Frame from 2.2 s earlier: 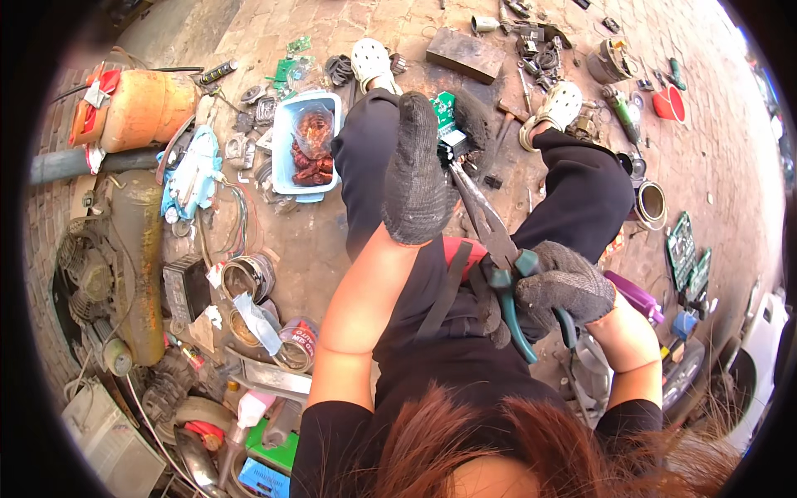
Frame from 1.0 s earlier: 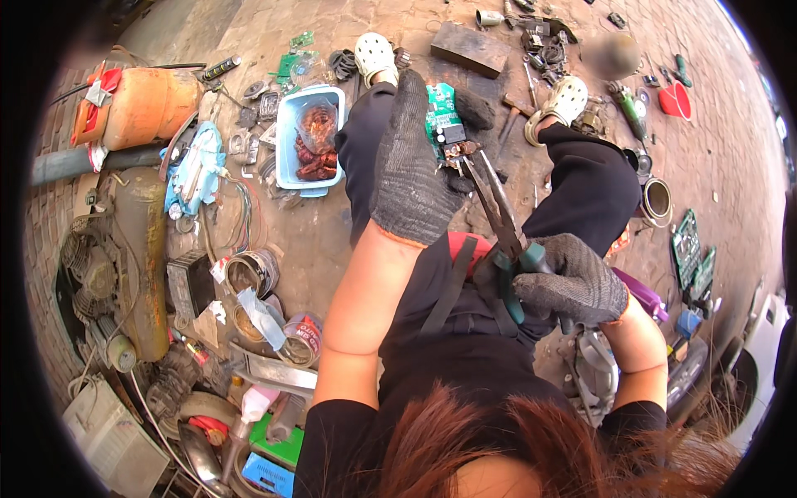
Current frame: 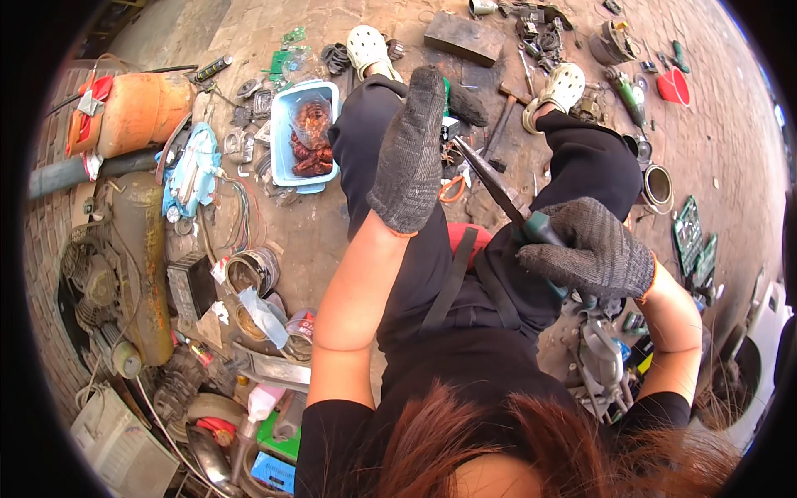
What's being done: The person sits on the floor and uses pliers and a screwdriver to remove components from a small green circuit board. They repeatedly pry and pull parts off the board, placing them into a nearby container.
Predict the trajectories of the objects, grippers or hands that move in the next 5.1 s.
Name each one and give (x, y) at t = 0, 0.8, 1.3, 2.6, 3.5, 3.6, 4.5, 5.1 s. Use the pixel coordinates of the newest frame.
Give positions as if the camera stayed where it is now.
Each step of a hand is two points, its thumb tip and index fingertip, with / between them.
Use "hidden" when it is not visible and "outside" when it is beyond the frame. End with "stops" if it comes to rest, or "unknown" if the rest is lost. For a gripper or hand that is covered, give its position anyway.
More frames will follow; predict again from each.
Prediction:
small green circuit board: (447, 118) (448, 122) (431, 118) (392, 120) (391, 111) (394, 117) (396, 118) (425, 131)
teal-handled long-nose pliers: (523, 219) (529, 207) (528, 193) (484, 238) (477, 234) (480, 236) (486, 233) (492, 239)
left hand: (421, 77)/(459, 100) (418, 85)/(447, 105) (397, 81)/(437, 89) (324, 107)/(419, 112) (327, 101)/(417, 114) (340, 103)/(418, 121) (341, 101)/(420, 121) (378, 113)/(425, 103)
right hand: (526, 260)/(542, 262) (543, 244)/(575, 232) (541, 238)/(558, 223) (497, 285)/(489, 290) (479, 272)/(504, 295) (482, 272)/(515, 276) (501, 272)/(511, 287) (512, 278)/(490, 270)

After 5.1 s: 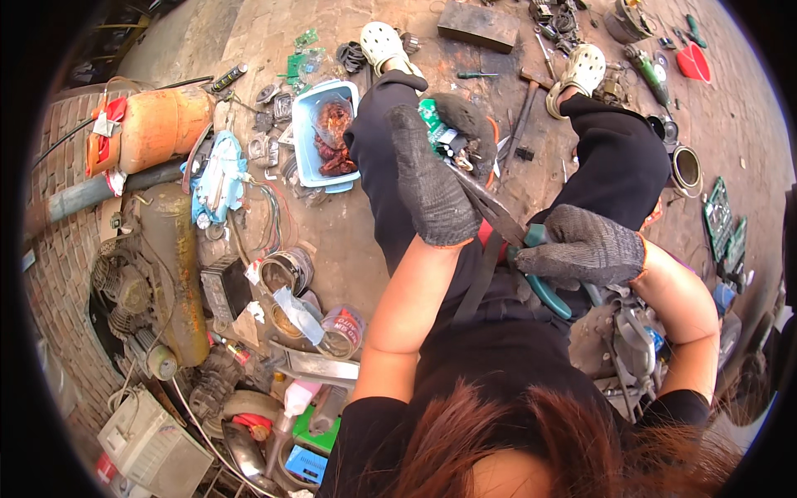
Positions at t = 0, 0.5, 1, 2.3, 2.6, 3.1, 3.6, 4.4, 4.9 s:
small green circuit board: (440, 129) (421, 112) (396, 86) (453, 98) (490, 126) (518, 134) (478, 130) (475, 128) (470, 124)
teal-handled long-nose pliers: (517, 234) (528, 201) (495, 157) hidden hidden hidden hidden hidden hidden
dark green-handled screwdriver: (476, 75) (476, 75) (476, 75) (556, 75) (662, 135) (622, 219) (578, 191) (565, 188) (545, 208)
left hand: (390, 116)/(437, 101) (374, 89)/(425, 83) (357, 72)/(396, 59) (401, 78)/(457, 59) (456, 88)/(487, 71) (477, 136)/(454, 113) (421, 106)/(460, 111) (415, 87)/(484, 125) (428, 89)/(489, 113)
right hand: (539, 274)/(516, 266) (520, 235)/(526, 233) (484, 163)/(499, 166) (595, 87)/(582, 71) (705, 183)/(690, 142) (639, 281)/(671, 235) (601, 221)/(605, 197) (589, 219)/(593, 191) (577, 273)/(566, 235)

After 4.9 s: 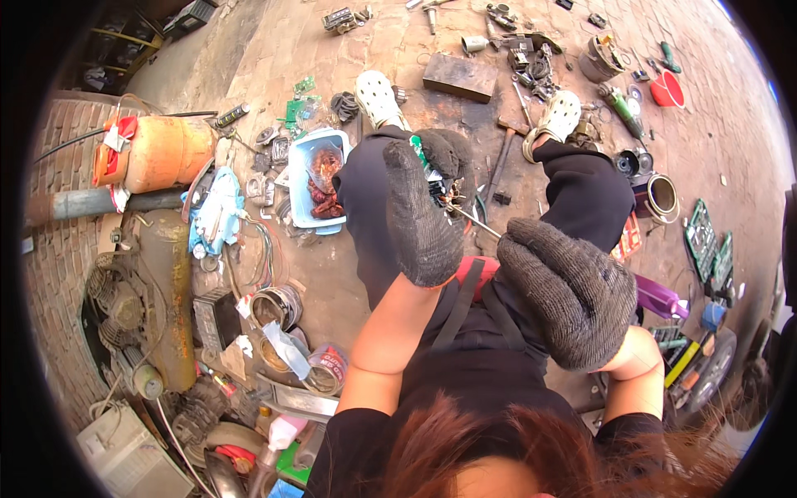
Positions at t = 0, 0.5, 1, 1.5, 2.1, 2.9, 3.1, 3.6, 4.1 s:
small green circuit board: (427, 168) (437, 184) (450, 178) (449, 179) (434, 178) (422, 179) (424, 181) (426, 179) (419, 179)
dark green-handled screwdriver: (501, 238) (500, 223) (520, 224) (519, 224) (498, 217) (479, 231) (490, 226) (496, 231) (478, 231)
left hand: (394, 142)/(444, 159) (393, 156)/(430, 154) (409, 150)/(449, 146) (420, 153)/(450, 145) (395, 139)/(447, 149) (377, 153)/(415, 140) (377, 161)/(416, 142) (373, 165)/(412, 147) (376, 153)/(414, 139)
right hand: (525, 288)/(506, 252) (518, 247)/(514, 222) (540, 265)/(534, 242) (551, 256)/(542, 238) (532, 259)/(514, 235) (523, 261)/(505, 248) (538, 259)/(524, 251) (542, 260)/(524, 248) (519, 266)/(503, 246)

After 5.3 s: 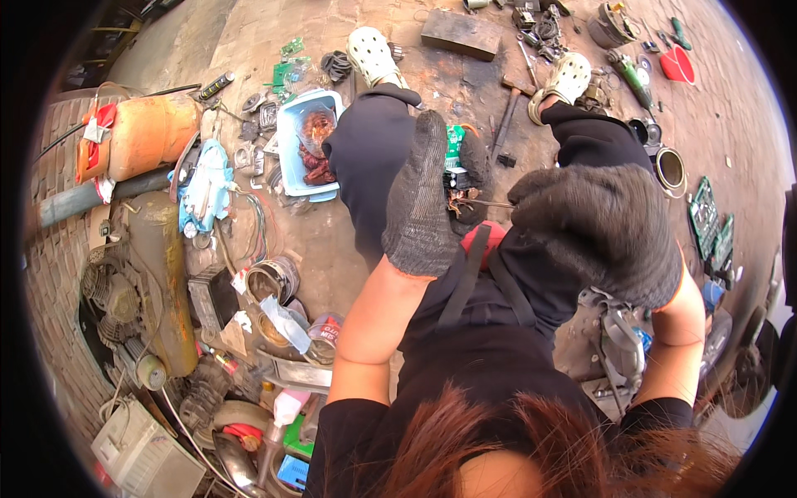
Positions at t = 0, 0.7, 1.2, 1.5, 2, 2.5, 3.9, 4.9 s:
small green circuit board: (456, 166) (449, 155) (443, 147) (436, 146) (457, 156) (504, 209) (480, 164) (476, 159)
dark green-handled screwdriver: (513, 205) (548, 208) (519, 208) (529, 209) (515, 209) (542, 203) (534, 201) (521, 172)
left hand: (413, 131)/(447, 118) (397, 110)/(466, 126) (380, 116)/(429, 100) (378, 114)/(423, 102) (410, 117)/(448, 110) (490, 151)/(511, 167) (412, 150)/(441, 126) (436, 145)/(452, 114)
right hand: (542, 235)/(528, 210) (566, 218)/(560, 196) (550, 250)/(537, 226) (557, 251)/(543, 230) (550, 246)/(535, 232) (547, 221)/(532, 199) (498, 212)/(509, 188) (497, 199)/(515, 165)

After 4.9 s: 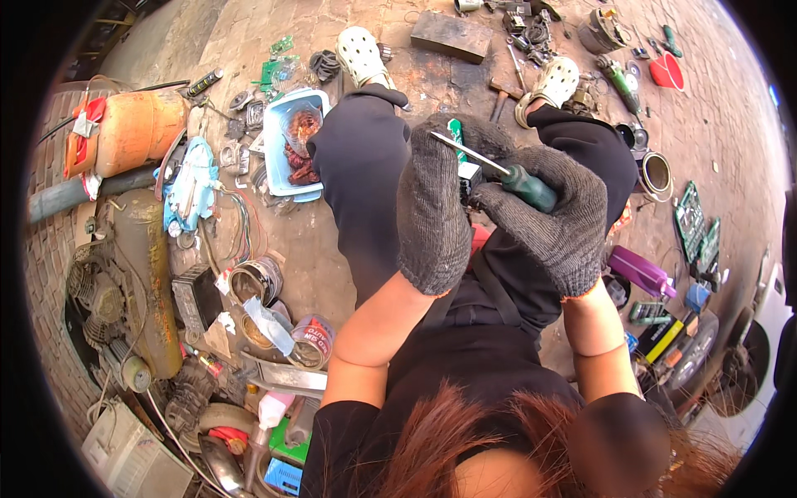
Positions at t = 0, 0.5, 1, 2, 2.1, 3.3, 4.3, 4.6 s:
small green circuit board: (462, 159) (444, 155) (441, 175) (362, 125) (361, 122) (405, 137) (419, 132) (408, 146)
teal-handled long-nose pliers: hidden hidden hidden (466, 164) (466, 164) (508, 181) (502, 239) (494, 241)
dark green-handled screwdriver: (508, 173) (555, 181) (559, 191) hidden hidden hidden hidden hidden
left hand: (422, 144)/(439, 114) (388, 114)/(466, 118) (383, 122)/(451, 120) (325, 107)/(370, 98) (325, 107)/(369, 97) (337, 116)/(400, 112) (363, 126)/(404, 110) (352, 129)/(406, 113)
right hand: (483, 200)/(502, 166) (516, 209)/(526, 201) (533, 211)/(533, 184) (452, 189)/(465, 186) (452, 188)/(466, 183) (514, 239)/(498, 226) (556, 307)/(533, 318) (558, 295)/(533, 310)

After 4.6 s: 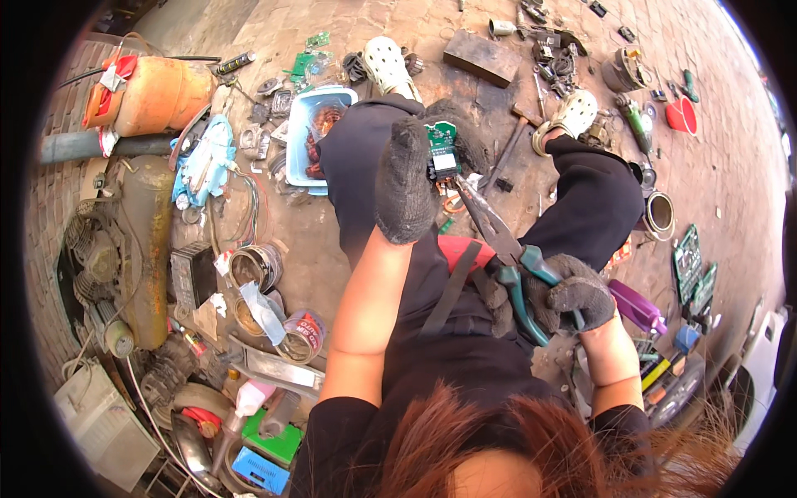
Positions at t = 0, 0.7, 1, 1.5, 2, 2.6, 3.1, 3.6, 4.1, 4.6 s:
small green circuit board: (442, 151) (437, 135) (429, 133) (425, 131) (429, 128) (427, 116) (437, 114) (440, 125) (455, 144) (455, 149)
teal-handled long-nose pliers: (508, 249) (490, 244) (484, 247) (476, 243) (474, 222) (472, 186) (487, 199) (491, 214) (512, 221) (514, 224)
left hand: (395, 126)/(443, 121) (384, 108)/(459, 142) (385, 105)/(448, 143) (386, 108)/(439, 135) (400, 105)/(427, 111) (404, 90)/(436, 101) (410, 89)/(440, 100) (415, 97)/(445, 112) (441, 100)/(468, 129) (444, 112)/(463, 126)
right hand: (562, 305)/(536, 318) (511, 298)/(479, 284) (490, 297)/(489, 288) (479, 291)/(479, 278) (475, 266)/(482, 251) (478, 217)/(485, 197) (498, 243)/(476, 228) (501, 259)/(496, 248) (528, 271)/(528, 254) (532, 264)/(530, 238)

